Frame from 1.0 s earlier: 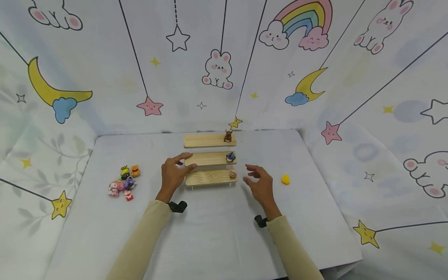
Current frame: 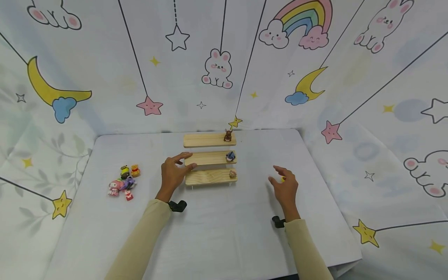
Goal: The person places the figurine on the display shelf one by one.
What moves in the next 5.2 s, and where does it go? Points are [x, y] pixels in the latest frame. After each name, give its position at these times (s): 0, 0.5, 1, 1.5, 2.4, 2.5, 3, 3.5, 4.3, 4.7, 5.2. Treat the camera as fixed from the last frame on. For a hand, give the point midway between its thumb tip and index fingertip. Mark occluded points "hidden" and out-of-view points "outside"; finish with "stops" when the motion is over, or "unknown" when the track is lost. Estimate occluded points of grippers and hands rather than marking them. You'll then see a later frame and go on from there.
yellow duck figurine: [284, 179] [284, 179] [286, 179] [284, 178] [280, 178] [279, 179] [275, 177] [268, 165] [253, 154] [246, 148] [236, 139]
right hand: [273, 172] [286, 175] [289, 177] [287, 177] [283, 177] [283, 177] [278, 177] [271, 166] [255, 153] [249, 148] [238, 140]

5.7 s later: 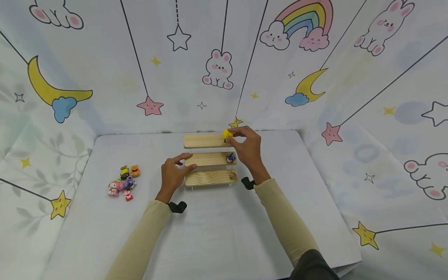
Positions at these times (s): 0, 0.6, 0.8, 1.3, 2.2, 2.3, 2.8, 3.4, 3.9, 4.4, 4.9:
yellow duck figurine: [227, 135] [216, 133] [214, 135] [211, 139] stops
left hand: [195, 160] [195, 160] [195, 160] [195, 160] [195, 160] [195, 160] [195, 159] [195, 160] [190, 158] [170, 158] [147, 162]
right hand: [229, 134] [215, 133] [213, 134] [210, 138] [227, 130] [231, 130] [239, 147] [234, 159] stops

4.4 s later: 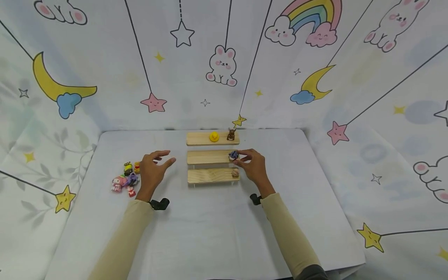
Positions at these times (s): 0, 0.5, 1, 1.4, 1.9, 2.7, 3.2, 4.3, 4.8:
Winnie the Pooh figurine: [137, 167] [137, 167] [137, 167] [139, 166] [141, 166] [142, 163] [145, 153] [172, 138] [183, 134]
left hand: [172, 155] [150, 159] [137, 162] [141, 163] [141, 165] [141, 164] [147, 152] [174, 136] [186, 133]

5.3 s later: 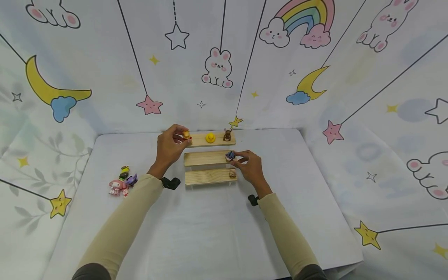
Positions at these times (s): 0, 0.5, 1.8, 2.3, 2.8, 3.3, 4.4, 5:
left hand: [190, 135] [192, 135] [176, 143] [158, 149] [140, 155] [124, 163] [128, 166] [132, 169]

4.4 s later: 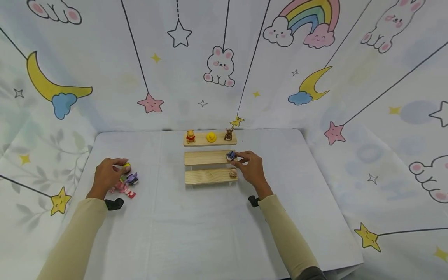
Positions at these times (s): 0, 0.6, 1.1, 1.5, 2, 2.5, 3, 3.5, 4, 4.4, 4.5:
yellow-green figurine: [127, 167] [133, 165] [130, 158] [136, 153] [149, 149] [165, 148] [181, 151] [197, 153] [209, 154] [213, 154] [213, 154]
left hand: [128, 165] [132, 167] [131, 158] [136, 153] [149, 147] [166, 148] [184, 151] [199, 153] [211, 154] [215, 154] [215, 154]

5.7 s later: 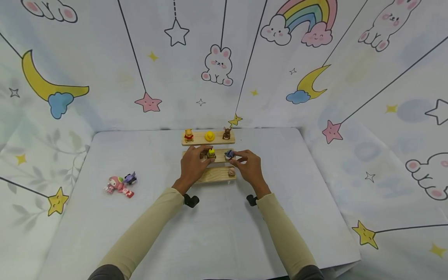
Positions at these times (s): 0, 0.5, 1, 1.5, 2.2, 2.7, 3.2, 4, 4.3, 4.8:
purple figurine: [130, 178] [130, 178] [130, 178] [130, 178] [130, 178] [129, 178] [130, 174] [146, 161] [156, 157] [173, 155]
left hand: [215, 153] [208, 155] [191, 158] [170, 161] [139, 169] [132, 178] [132, 173] [147, 161] [157, 158] [174, 156]

